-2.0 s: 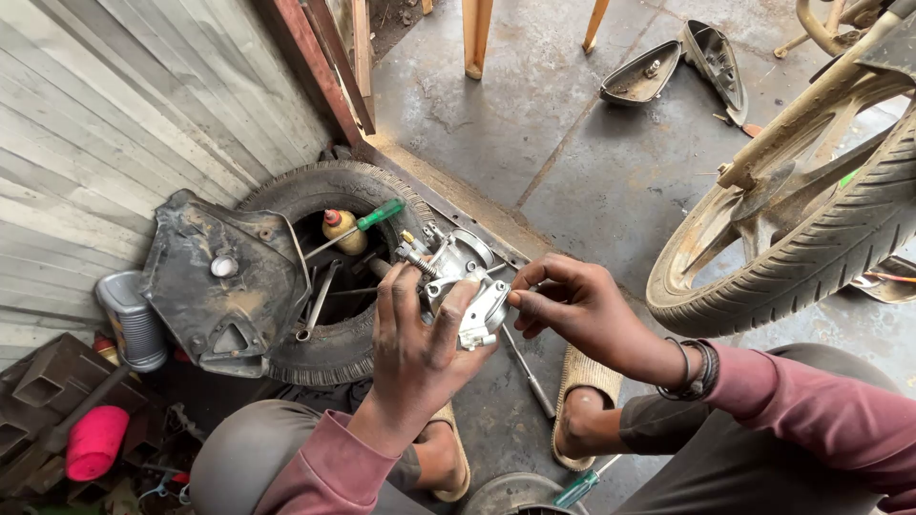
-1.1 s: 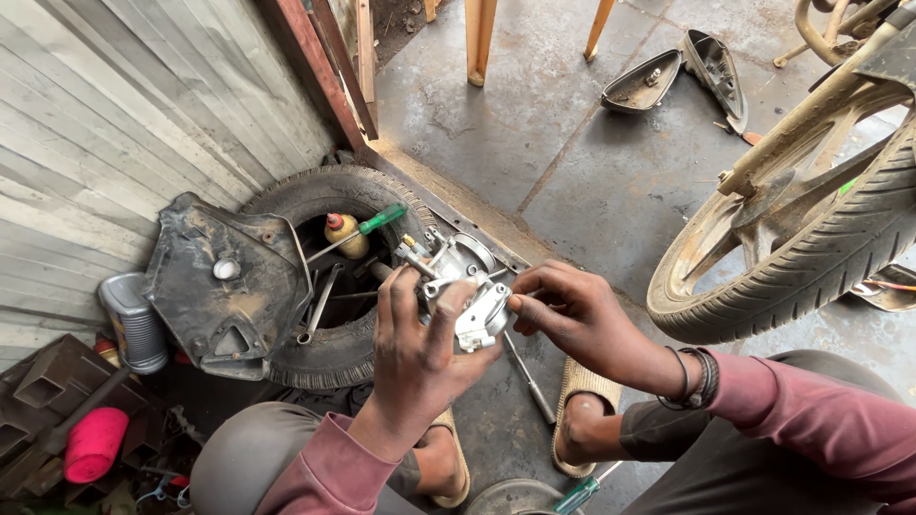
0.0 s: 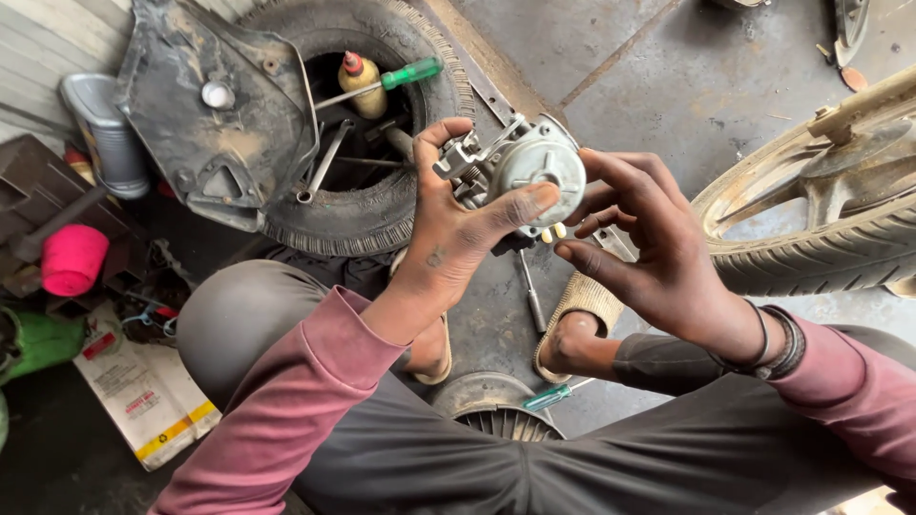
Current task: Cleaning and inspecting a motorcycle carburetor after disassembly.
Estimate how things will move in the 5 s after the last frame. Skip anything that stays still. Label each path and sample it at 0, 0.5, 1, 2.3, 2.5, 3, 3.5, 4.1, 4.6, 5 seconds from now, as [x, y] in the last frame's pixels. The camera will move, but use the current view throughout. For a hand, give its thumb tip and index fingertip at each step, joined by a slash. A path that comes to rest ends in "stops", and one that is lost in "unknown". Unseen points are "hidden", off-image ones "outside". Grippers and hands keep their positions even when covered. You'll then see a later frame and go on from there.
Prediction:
silver metal carburetor: [521, 177] [513, 188] hidden [230, 163] [232, 99] [248, 77] [269, 67] [358, 70] [446, 106] [497, 92]
small metal screw: hidden hidden hidden hidden hidden hidden hidden hidden [665, 117] [608, 119]
left hand: [540, 199]/[473, 125] [530, 203]/[469, 133] [414, 170]/[367, 122] [249, 225]/[225, 196] [223, 148]/[198, 114] [170, 73]/[179, 27] [202, 41]/[242, 13] [300, 27]/[319, 6] [417, 75]/[413, 44] [490, 66]/[435, 43]
right hand: [563, 250]/[580, 153] [555, 258]/[564, 155] [565, 205]/[559, 189] [512, 188]/[519, 184] [524, 205]/[533, 200] [539, 213]/[546, 211] [573, 202]/[565, 213] [761, 36]/outside [709, 116]/[685, 92] [635, 127]/[623, 107]

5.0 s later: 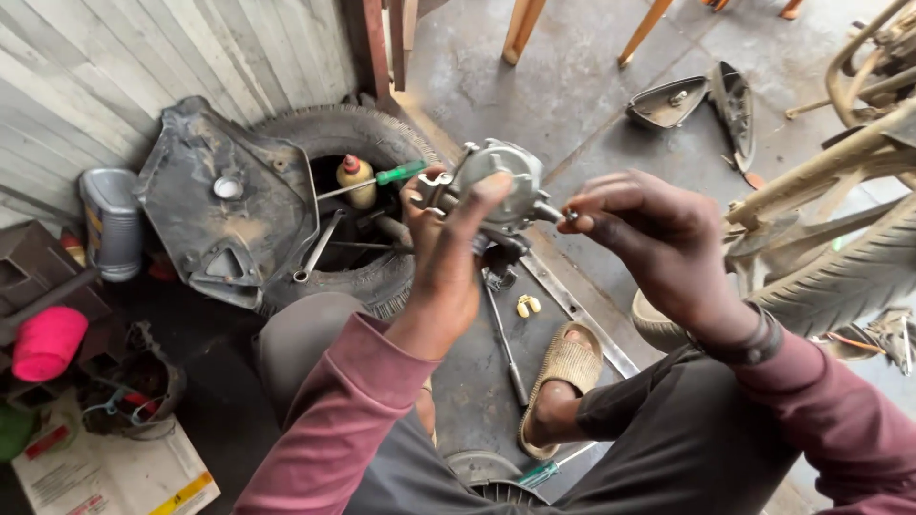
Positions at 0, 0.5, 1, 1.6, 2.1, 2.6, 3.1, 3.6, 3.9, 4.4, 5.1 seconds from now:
silver metal carburetor: [494, 197] [505, 193] [509, 191] [465, 187] [436, 161] [430, 161] [409, 169] [411, 167] [417, 173] [419, 177] [426, 170]
small metal screw: [571, 216] [538, 219] hidden hidden hidden hidden hidden hidden hidden hidden hidden
left hand: [494, 183]/[445, 164] [512, 178]/[465, 175] [513, 182]/[464, 174] [472, 177]/[418, 166] [409, 151]/[424, 148] [415, 157]/[430, 140] [402, 166]/[396, 155] [399, 167]/[378, 152] [414, 176]/[373, 161] [402, 176]/[393, 161] [423, 177]/[383, 165]
right hand: [589, 221]/[579, 209] [549, 224]/[544, 207] [546, 234]/[526, 216] [494, 226]/[502, 212] [453, 211]/[466, 181] [444, 204]/[465, 193] [432, 221]/[447, 194] [437, 232]/[456, 205] [456, 220]/[475, 199] [472, 241]/[451, 215] [460, 228]/[466, 192]

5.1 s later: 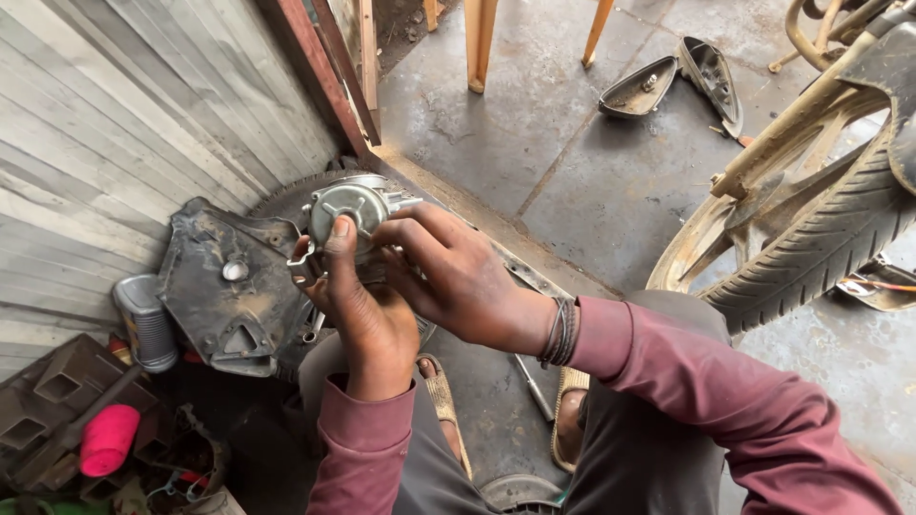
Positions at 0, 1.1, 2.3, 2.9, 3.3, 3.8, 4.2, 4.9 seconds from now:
silver metal carburetor: [351, 222] [349, 224] [362, 231] [355, 227] [339, 233] [333, 234] stops
left hand: [341, 231]/[318, 226] [309, 233]/[333, 207] [331, 232]/[348, 212] [356, 230]/[302, 220] [355, 237]/[279, 234] [355, 236]/[266, 239] [361, 241]/[257, 248] [365, 239]/[258, 248]
right hand: [386, 267]/[376, 236] [383, 264]/[388, 218] [398, 257]/[381, 231] [389, 269]/[385, 258] [389, 272]/[393, 254] [396, 274]/[389, 259] [391, 264]/[403, 257] [400, 272]/[397, 253]

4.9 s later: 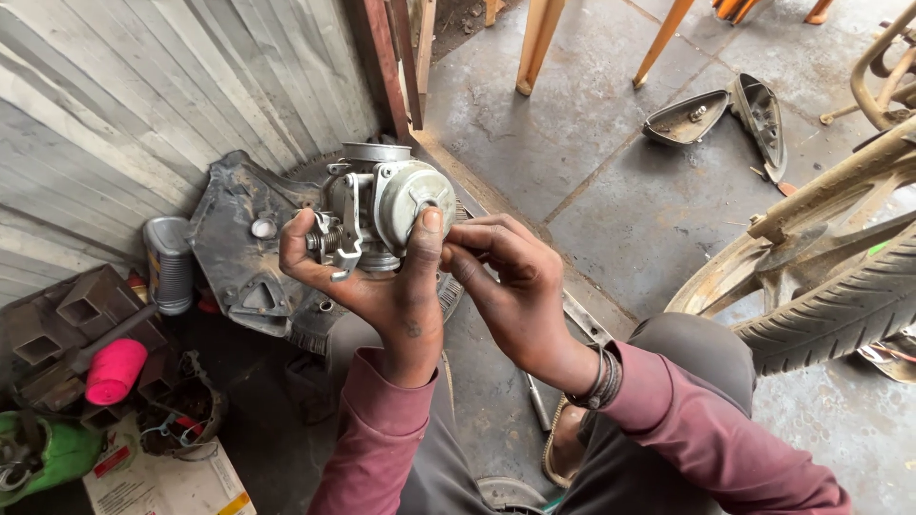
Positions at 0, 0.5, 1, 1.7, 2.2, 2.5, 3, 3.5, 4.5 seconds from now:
silver metal carburetor: [389, 209] [391, 213] [393, 212] [398, 209] [403, 211] [399, 204] [417, 203] [426, 198] [427, 195]
left hand: [422, 217]/[315, 209] [426, 221]/[318, 216] [428, 222]/[321, 215] [428, 222]/[329, 213] [441, 222]/[334, 218] [445, 243]/[342, 229] [405, 246]/[339, 221] [393, 223]/[356, 201] [406, 225]/[351, 201]
right hand: [447, 256]/[447, 237] [449, 253]/[459, 237] [450, 254]/[461, 244] [455, 256]/[462, 238] [454, 248]/[471, 239] [467, 239]/[479, 228] [474, 229]/[489, 226] [482, 226]/[487, 213] [482, 228]/[489, 207]

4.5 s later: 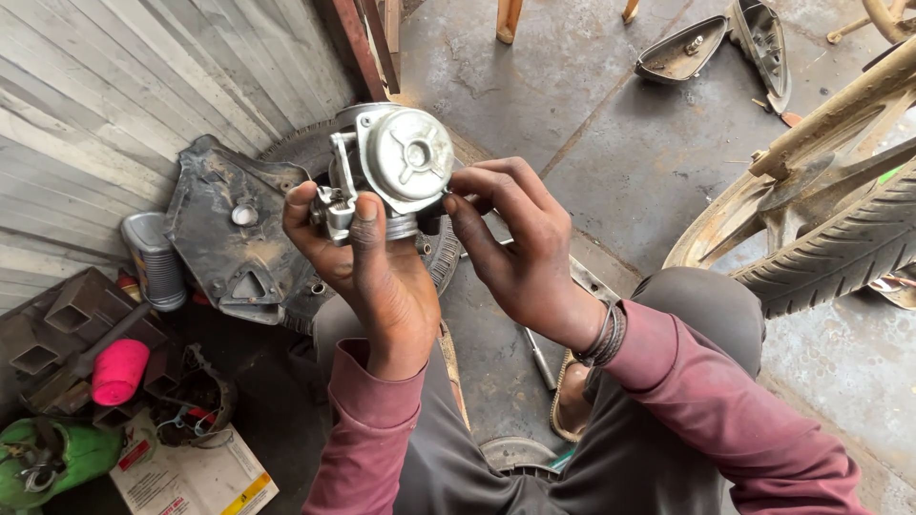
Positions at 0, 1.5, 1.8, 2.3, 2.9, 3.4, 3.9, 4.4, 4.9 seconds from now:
silver metal carburetor: [388, 172] [402, 179] [400, 180] [403, 175] [398, 177] [409, 173] [415, 188] [411, 181] [426, 184]
left hand: [366, 207]/[308, 186] [385, 207]/[331, 183] [392, 213]/[331, 188] [374, 208]/[330, 184] [397, 213]/[331, 188] [389, 210]/[333, 187] [374, 195]/[359, 176] [406, 211]/[353, 185] [379, 200]/[359, 170]
right hand: [450, 202]/[455, 179] [461, 211]/[465, 197] [460, 210]/[470, 200] [460, 202]/[467, 181] [459, 204]/[464, 192] [461, 202]/[471, 186] [453, 218]/[451, 199] [466, 201]/[476, 197] [472, 201]/[476, 184]

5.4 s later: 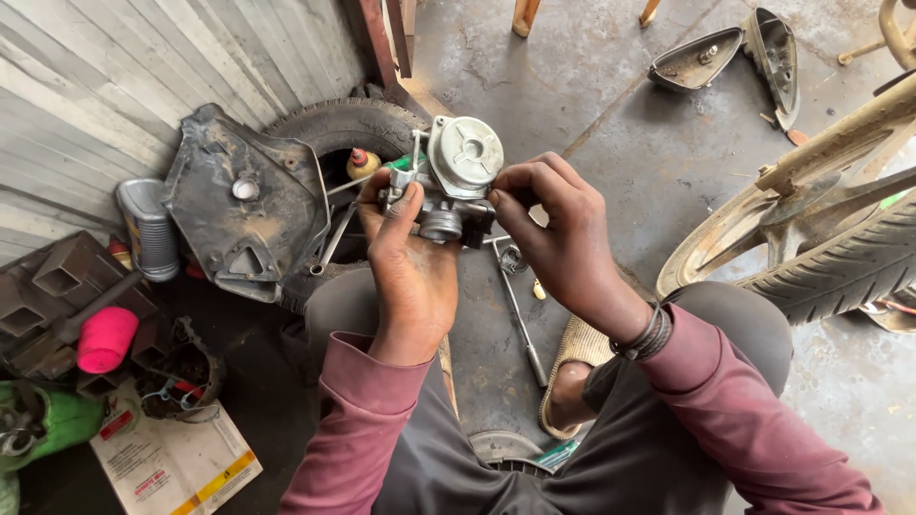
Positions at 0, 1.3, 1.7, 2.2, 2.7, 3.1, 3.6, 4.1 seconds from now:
silver metal carburetor: [451, 177] [447, 173] [423, 169] [456, 195] [459, 193] [468, 191] [473, 189] [462, 187]
small metal screw: [490, 190] [489, 196] [488, 198] [486, 201] [498, 199] [509, 201] [518, 202] [516, 208]
left hand: [410, 193]/[386, 166] [417, 202]/[374, 176] [463, 223]/[394, 196] [425, 208]/[410, 181] [425, 205]/[405, 181] [432, 205]/[415, 184] [445, 214]/[415, 191] [457, 220]/[413, 195]
right hand: [497, 198]/[501, 188] [496, 202]/[497, 191] [497, 194]/[496, 192] [494, 204]/[499, 190] [504, 208]/[507, 195] [516, 211]/[518, 193] [525, 208]/[524, 195] [521, 214]/[519, 207]

